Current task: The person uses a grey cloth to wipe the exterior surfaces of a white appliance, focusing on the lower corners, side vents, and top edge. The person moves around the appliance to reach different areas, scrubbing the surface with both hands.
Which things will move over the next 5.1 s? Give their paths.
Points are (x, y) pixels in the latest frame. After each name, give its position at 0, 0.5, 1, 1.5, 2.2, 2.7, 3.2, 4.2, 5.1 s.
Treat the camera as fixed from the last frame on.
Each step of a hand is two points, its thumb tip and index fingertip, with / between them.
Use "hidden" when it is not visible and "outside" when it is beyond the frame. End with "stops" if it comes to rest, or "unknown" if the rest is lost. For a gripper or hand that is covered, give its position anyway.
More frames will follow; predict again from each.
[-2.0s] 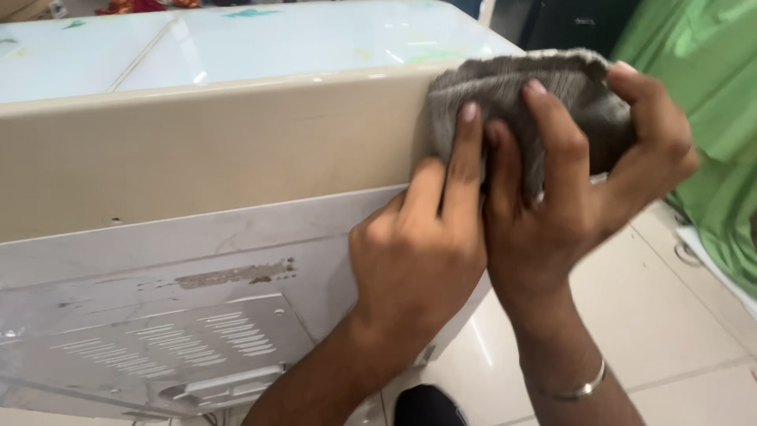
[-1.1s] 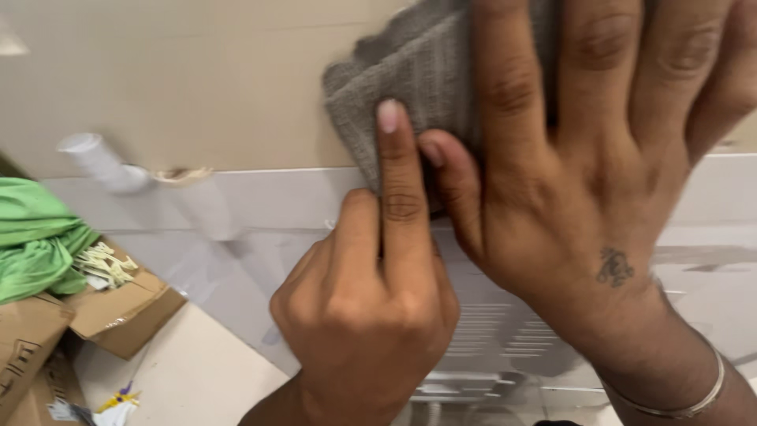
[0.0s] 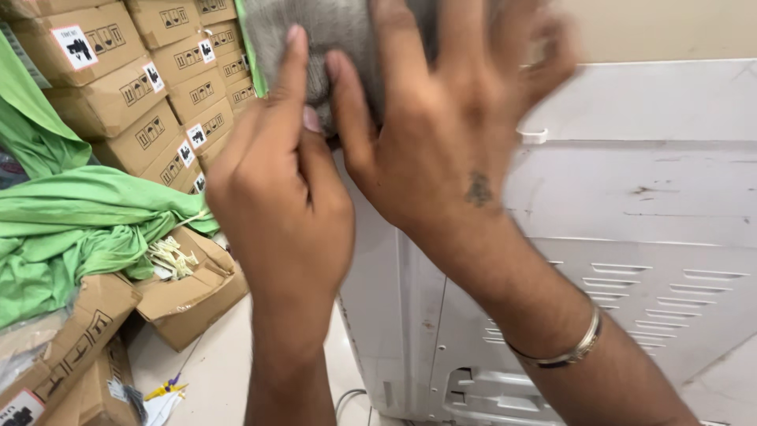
grey cloth: (337, 41) (428, 162) (519, 291) (565, 273) (748, 230) (725, 230) (689, 188) (424, 234) (380, 276)
left hand: (306, 114)/(298, 37) (408, 236)/(401, 180) (481, 319)/(501, 278) (541, 294)/(555, 259) (702, 257)/(726, 212) (696, 271)/(724, 222) (691, 213)/(725, 173) (396, 260)/(407, 224) (381, 302)/(397, 272)
right hand: (356, 66)/(395, 1) (434, 197)/(444, 170) (514, 312)/(539, 297) (579, 291)/(595, 271) (704, 240)/outside (705, 260)/(731, 246) outside/(738, 196) (413, 267)/(425, 238) (361, 319)/(389, 287)

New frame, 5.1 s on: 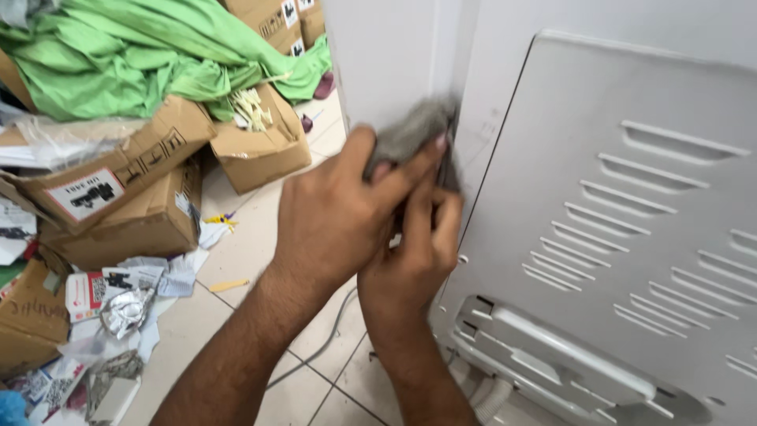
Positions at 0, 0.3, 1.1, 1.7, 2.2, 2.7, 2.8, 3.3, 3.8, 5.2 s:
grey cloth: (416, 136) (403, 241) (406, 308) (400, 314) (404, 296) (405, 304) (406, 307) (394, 333) (383, 326) (390, 294)
left hand: (407, 172)/(441, 133) (399, 265)/(418, 241) (400, 330)/(410, 317) (394, 332)/(408, 317) (402, 314)/(409, 300) (399, 319)/(409, 301) (396, 322)/(409, 305) (388, 332)/(395, 319) (388, 311)/(384, 307) (395, 290)/(391, 281)
right hand: (375, 190)/(424, 154) (371, 263)/(411, 243) (412, 320)/(412, 313) (408, 327)/(407, 325) (413, 308)/(402, 301) (417, 312)/(407, 305) (418, 316)/(410, 314) (405, 326)/(396, 321) (395, 326)/(383, 317) (398, 294)/(389, 292)

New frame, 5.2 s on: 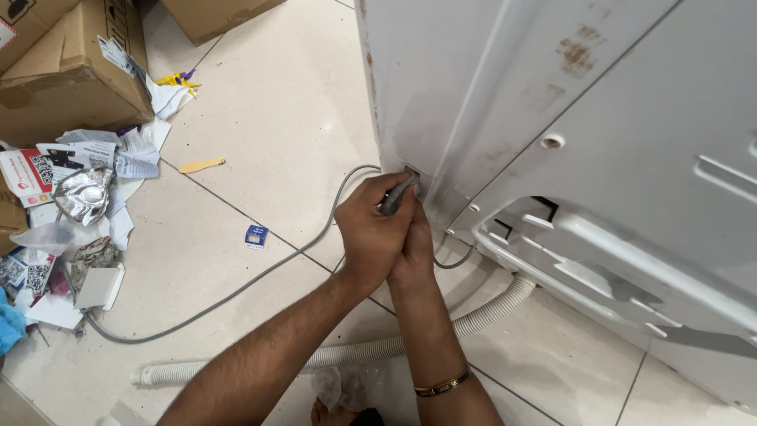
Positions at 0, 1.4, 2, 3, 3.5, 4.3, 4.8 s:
grey cloth: (400, 195) (393, 227) (393, 227) (398, 227) (402, 229) (424, 244) (431, 250)
left hand: (409, 191)/(403, 178) (385, 205)/(382, 201) (385, 206)/(390, 202) (391, 205)/(396, 201) (393, 208)/(397, 205) (419, 226)/(415, 222) (425, 231)/(429, 228)
right hand: (408, 194)/(397, 191) (405, 226)/(396, 219) (407, 220)/(406, 210) (414, 215)/(408, 207) (418, 217)/(412, 207) (442, 242)/(440, 233) (455, 246)/(456, 235)

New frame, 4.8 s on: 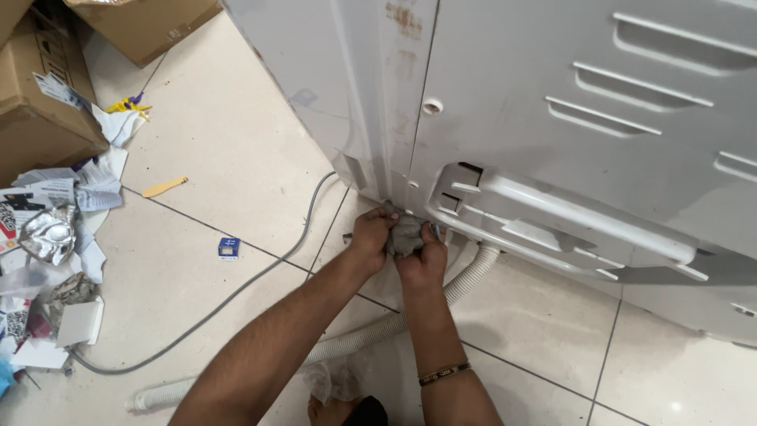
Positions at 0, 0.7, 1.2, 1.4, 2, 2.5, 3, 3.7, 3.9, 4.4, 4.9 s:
grey cloth: (406, 233) (417, 250) (417, 256) (411, 258) (478, 252) (540, 259) (463, 236) (533, 233) (521, 229) (552, 237) (589, 257)
left hand: (395, 215)/(400, 212) (420, 228)/(430, 225) (420, 236)/(422, 237) (408, 249)/(417, 244) (464, 248)/(464, 240) (509, 259)/(520, 239) (448, 230)/(460, 203) (528, 268)/(555, 242) (522, 261)/(543, 227) (522, 260)/(556, 221) (556, 287)/(578, 270)
right hand: (428, 225)/(429, 213) (432, 249)/(424, 238) (423, 260)/(422, 247) (415, 270)/(408, 260) (481, 261)/(500, 258) (548, 262)/(572, 266) (475, 238)/(485, 216) (518, 244)/(523, 233) (522, 242)/(533, 229) (563, 246)/(585, 230) (586, 260)/(606, 249)

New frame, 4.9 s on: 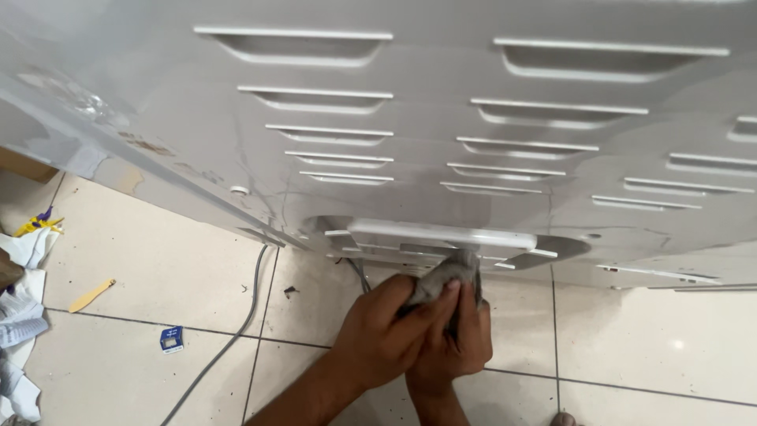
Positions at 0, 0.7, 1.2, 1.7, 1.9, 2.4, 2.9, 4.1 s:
grey cloth: (447, 278) (479, 291) (419, 251) (460, 267) (501, 257) (520, 276) (405, 244) (499, 270)
left hand: (429, 309)/(438, 292) (447, 321)/(469, 290) (403, 280)/(415, 238) (441, 289)/(454, 247) (479, 305)/(503, 251) (483, 310)/(520, 261) (371, 260)/(390, 232) (474, 285)/(502, 235)
right hand: (447, 280)/(459, 268) (481, 298)/(493, 280) (436, 252)/(448, 236) (474, 260)/(483, 241) (518, 262)/(528, 242) (526, 266)/(534, 256) (408, 233)/(416, 225) (518, 247)/(526, 235)

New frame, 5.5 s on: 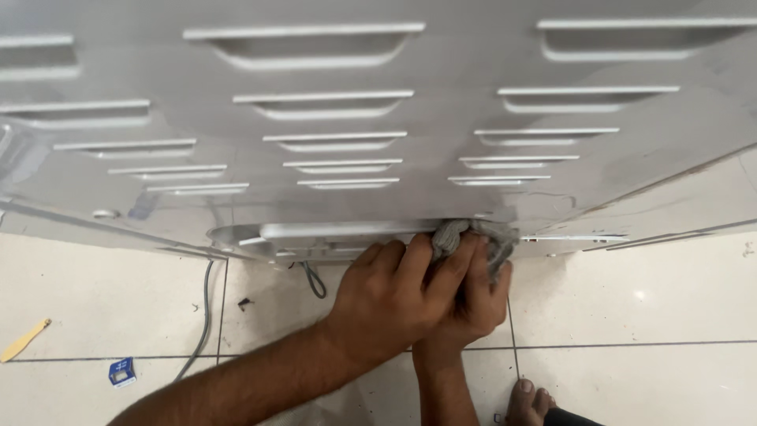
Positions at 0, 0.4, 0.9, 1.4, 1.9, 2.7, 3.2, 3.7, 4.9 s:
grey cloth: (473, 240) (459, 237) (456, 236) (453, 238) (453, 235) (451, 241) (461, 249) (450, 250) (444, 261)
left hand: (454, 268)/(469, 229) (455, 270)/(457, 226) (461, 270)/(462, 220) (457, 268)/(458, 224) (463, 271)/(464, 221) (449, 270)/(452, 226) (456, 276)/(474, 237) (443, 281)/(445, 238) (437, 277)/(406, 219)
right hand: (447, 250)/(481, 231) (449, 244)/(463, 223) (466, 242)/(476, 222) (458, 231)/(470, 227) (464, 236)/(471, 223) (466, 243)/(469, 236) (467, 253)/(475, 243) (449, 270)/(469, 247) (467, 255)/(483, 252)

